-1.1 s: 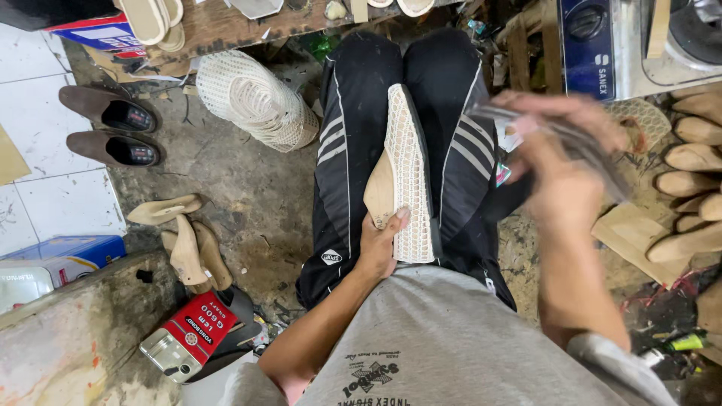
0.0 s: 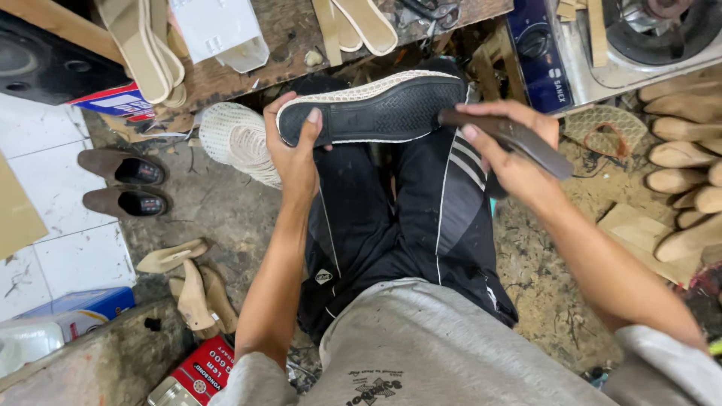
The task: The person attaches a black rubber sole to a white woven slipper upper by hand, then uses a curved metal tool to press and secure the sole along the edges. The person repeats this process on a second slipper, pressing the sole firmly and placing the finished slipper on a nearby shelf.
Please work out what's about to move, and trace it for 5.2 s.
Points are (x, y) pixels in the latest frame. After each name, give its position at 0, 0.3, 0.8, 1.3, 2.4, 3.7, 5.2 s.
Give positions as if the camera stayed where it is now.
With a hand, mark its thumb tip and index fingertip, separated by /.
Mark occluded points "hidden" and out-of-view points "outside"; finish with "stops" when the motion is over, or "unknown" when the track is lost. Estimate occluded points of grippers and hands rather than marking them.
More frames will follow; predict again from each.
curved metal hammer tool with black handle: (510, 138) (491, 129) (461, 107) (431, 108) (426, 111) (545, 168) (589, 63)
left hand: (318, 114)/(295, 93) (322, 112)/(298, 92) (336, 111)/(310, 91) (334, 104)/(307, 86) (306, 86)/(297, 74) (296, 99)/(287, 85) (350, 129)/(303, 78)
right hand: (469, 132)/(468, 114) (444, 120)/(449, 100) (418, 113)/(413, 94) (390, 116)/(380, 97) (399, 145)/(402, 144) (501, 182)/(483, 170) (540, 117)/(541, 113)

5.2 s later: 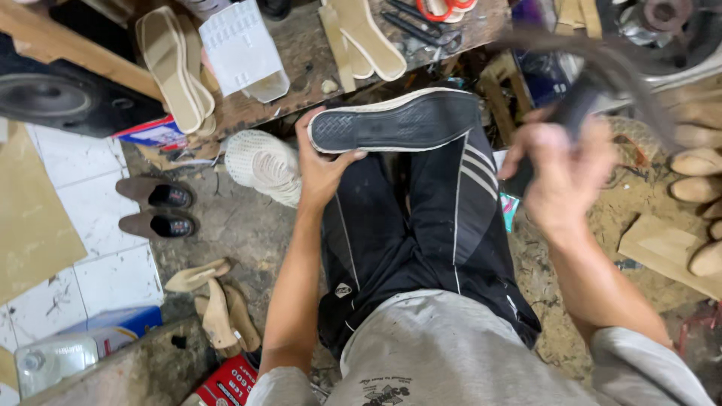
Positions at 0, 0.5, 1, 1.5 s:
curved metal hammer tool with black handle: (589, 81) (409, 123) (422, 125) (406, 134)
right hand: (546, 132)/(548, 128) (402, 165)/(403, 149) (405, 159)/(413, 146) (398, 166)/(403, 145)

